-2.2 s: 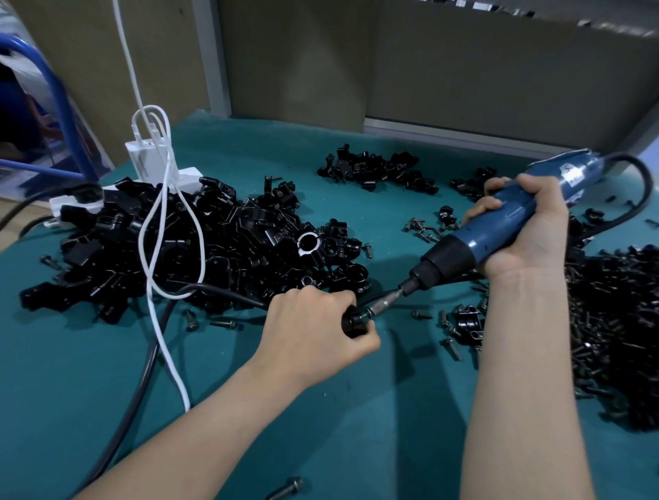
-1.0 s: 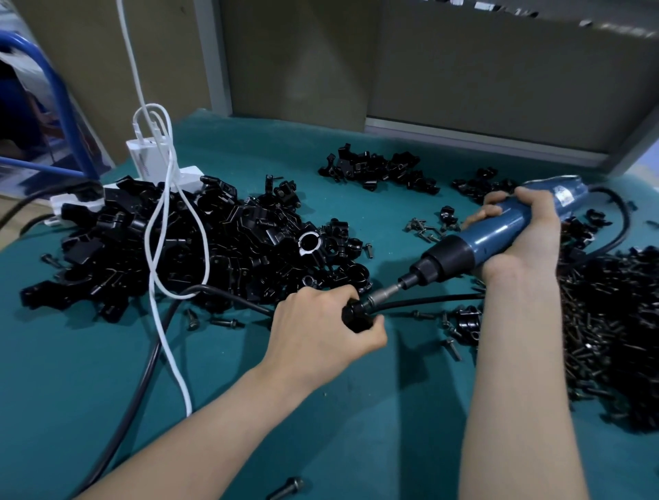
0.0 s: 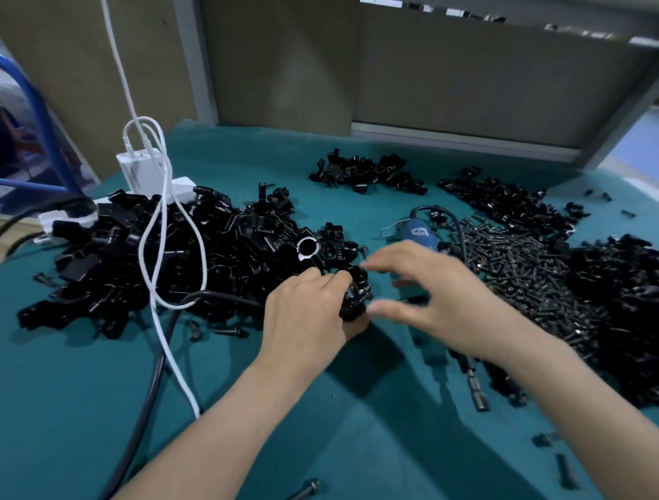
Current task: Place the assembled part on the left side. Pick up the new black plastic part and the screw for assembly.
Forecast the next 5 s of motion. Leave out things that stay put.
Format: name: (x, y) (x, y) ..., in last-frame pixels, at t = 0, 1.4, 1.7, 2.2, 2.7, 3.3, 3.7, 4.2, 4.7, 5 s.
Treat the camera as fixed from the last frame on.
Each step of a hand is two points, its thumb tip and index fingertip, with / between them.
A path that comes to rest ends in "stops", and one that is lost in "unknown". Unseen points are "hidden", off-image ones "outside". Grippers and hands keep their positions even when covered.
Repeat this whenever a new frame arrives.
blue electric screwdriver: (438, 289) (438, 289) (438, 289) (438, 289) (438, 289) (437, 293) (493, 216) (491, 221) (486, 219) (495, 217)
assembled black clamp: (353, 300) (369, 314) (369, 314) (371, 317) (379, 324) (362, 310) (363, 315) (363, 314) (361, 315) (368, 320)
left hand: (366, 322)/(340, 301) (383, 318)/(358, 310) (376, 335)/(358, 319) (375, 344)/(359, 326) (390, 357)/(365, 333) (387, 306)/(359, 311) (383, 317)/(361, 314) (382, 312)/(360, 312) (387, 316)/(362, 319) (404, 327)/(372, 327)
right hand: (363, 305)/(354, 259) (354, 324)/(394, 325) (354, 324)/(389, 318) (354, 333)/(385, 318) (359, 330)/(395, 334) (405, 267)/(428, 272) (512, 161)/(498, 157) (518, 161)/(514, 166) (516, 156)/(511, 163) (539, 154)/(521, 159)

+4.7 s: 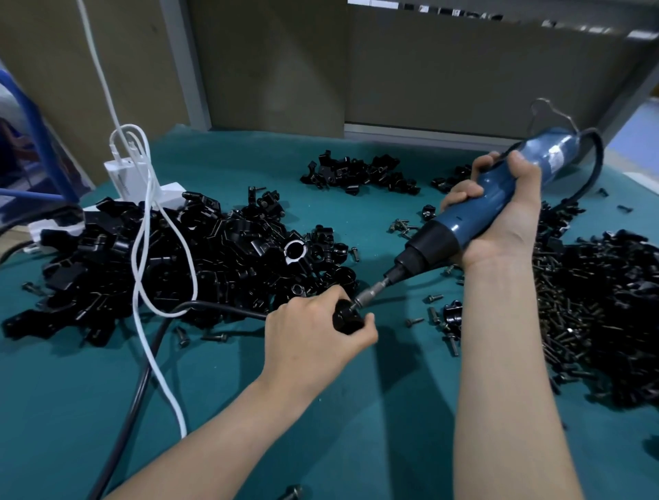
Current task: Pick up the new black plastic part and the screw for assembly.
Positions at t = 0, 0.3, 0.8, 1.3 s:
assembled black clamp: (346, 318) (352, 323) (356, 326) (352, 321)
left hand: (372, 318)/(348, 322) (387, 329)/(358, 329) (394, 333)/(359, 339) (382, 322)/(353, 325)
right hand: (499, 154)/(493, 161) (519, 152)/(502, 158) (529, 155)/(505, 158) (486, 156)/(483, 172)

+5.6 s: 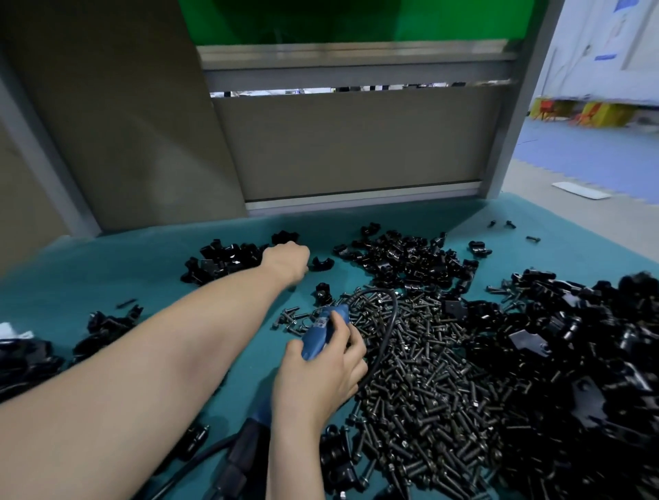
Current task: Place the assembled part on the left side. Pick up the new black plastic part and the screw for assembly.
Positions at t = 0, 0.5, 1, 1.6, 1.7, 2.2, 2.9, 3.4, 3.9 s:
black clamp body with tab: hidden (284, 298) (245, 414) (223, 437) (225, 434) (201, 467) (203, 469) (189, 478) outside
black half-ring clamp cap: hidden (226, 346) (182, 455) (187, 459) (186, 466) (182, 444) (150, 470) (125, 491) (158, 480)

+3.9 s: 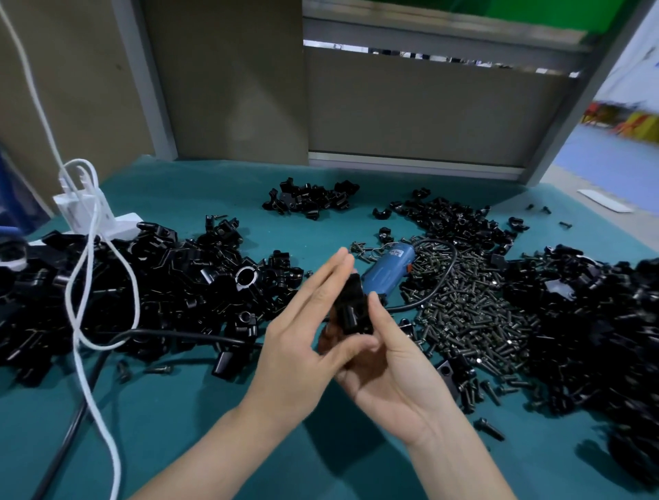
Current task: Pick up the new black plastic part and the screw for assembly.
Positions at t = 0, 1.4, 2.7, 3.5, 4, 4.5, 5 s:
black clamp body with tab: (353, 309) (416, 390) (413, 390) (410, 390) (412, 389) (412, 386) (410, 381)
black half-ring clamp cap: (348, 294) (413, 378) (416, 383) (411, 382) (416, 382) (418, 381) (415, 377)
left hand: (378, 330)/(344, 247) (407, 417)/(415, 357) (432, 432)/(420, 348) (406, 411)/(419, 360) (414, 420)/(420, 358) (416, 418)/(420, 353) (414, 414)/(417, 351)
right hand: (362, 293)/(327, 288) (427, 387)/(417, 362) (430, 386)/(416, 358) (423, 387)/(411, 356) (437, 387)/(425, 349) (518, 267)/(491, 256) (482, 252)/(471, 245)

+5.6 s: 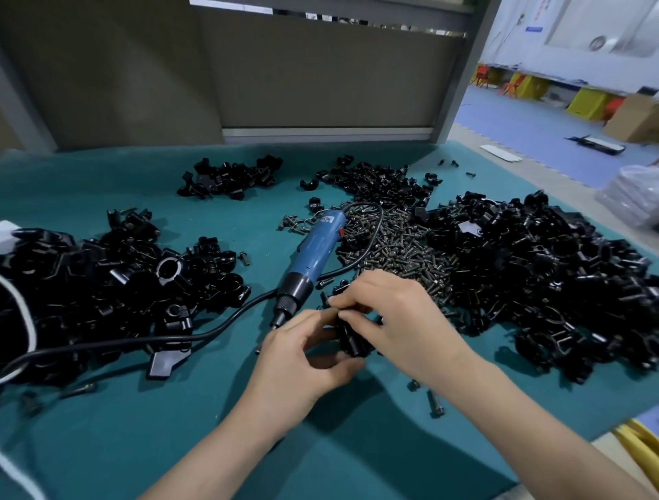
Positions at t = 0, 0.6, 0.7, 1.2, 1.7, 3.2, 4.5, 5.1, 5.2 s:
black clamp body with tab: (353, 337) (361, 339) (362, 340) (377, 348) (387, 348) (363, 351) (361, 343) stops
black half-ring clamp cap: (353, 330) (365, 318) (366, 319) (375, 326) (380, 326) (361, 342) (358, 333) stops
dark hex-head screw: (385, 243) (369, 307) (371, 308) (376, 311) (378, 312) (348, 337) stops
dark hex-head screw: hidden hidden hidden hidden hidden hidden (416, 304) (376, 312) (372, 315)
left hand: (361, 361)/(357, 315) (362, 355)/(357, 303) (360, 356)/(356, 306) (364, 360)/(367, 306) (369, 361)/(369, 300) (365, 371)/(369, 333) stops
right hand: (344, 312)/(335, 303) (378, 315)/(370, 302) (380, 319)/(372, 307) (387, 319)/(382, 311) (392, 310)/(389, 309) (366, 347)/(347, 324) (422, 301)/(419, 293) (373, 319)/(371, 311) (374, 323)/(369, 316)

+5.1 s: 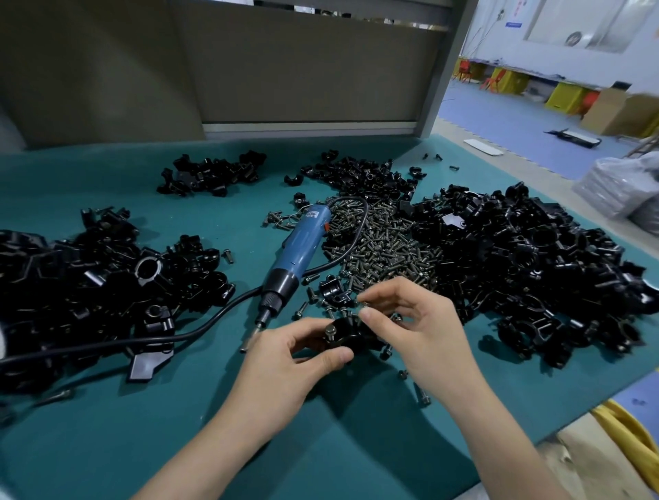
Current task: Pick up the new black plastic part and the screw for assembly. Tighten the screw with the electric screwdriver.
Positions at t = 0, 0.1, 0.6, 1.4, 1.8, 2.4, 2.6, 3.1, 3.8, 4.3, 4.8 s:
blue electric screwdriver: (291, 260) (291, 260) (291, 260) (291, 260) (291, 260) (294, 261) (292, 257) (356, 219) (353, 194) (357, 193) (361, 194)
black clamp body with tab: (349, 337) (349, 338) (353, 340) (349, 328) (291, 330) (253, 319) (223, 306) (227, 295) (247, 305) (249, 307) (256, 312)
black half-ring clamp cap: (346, 327) (346, 327) (349, 331) (353, 315) (296, 316) (260, 309) (229, 294) (235, 288) (257, 297) (259, 299) (266, 304)
dark hex-head screw: (329, 334) (329, 334) (334, 337) (339, 306) (282, 299) (245, 288) (213, 272) (224, 272) (249, 279) (250, 280) (259, 286)
left hand: (353, 356)/(354, 325) (353, 356)/(354, 325) (351, 360)/(354, 333) (364, 341)/(346, 281) (335, 329)/(303, 295) (287, 309)/(270, 296) (248, 291)/(238, 285) (259, 284)/(242, 287) (284, 304)/(259, 300) (284, 305)/(261, 300) (296, 320)/(265, 293)
right hand: (358, 313)/(356, 304) (359, 317)/(354, 310) (356, 325)/(362, 323) (366, 310)/(366, 318) (309, 321)/(309, 312) (280, 235)/(313, 239) (275, 240)/(309, 237) (363, 180)/(353, 173) (363, 147)/(356, 150) (367, 141)/(358, 144) (373, 145)/(365, 149)

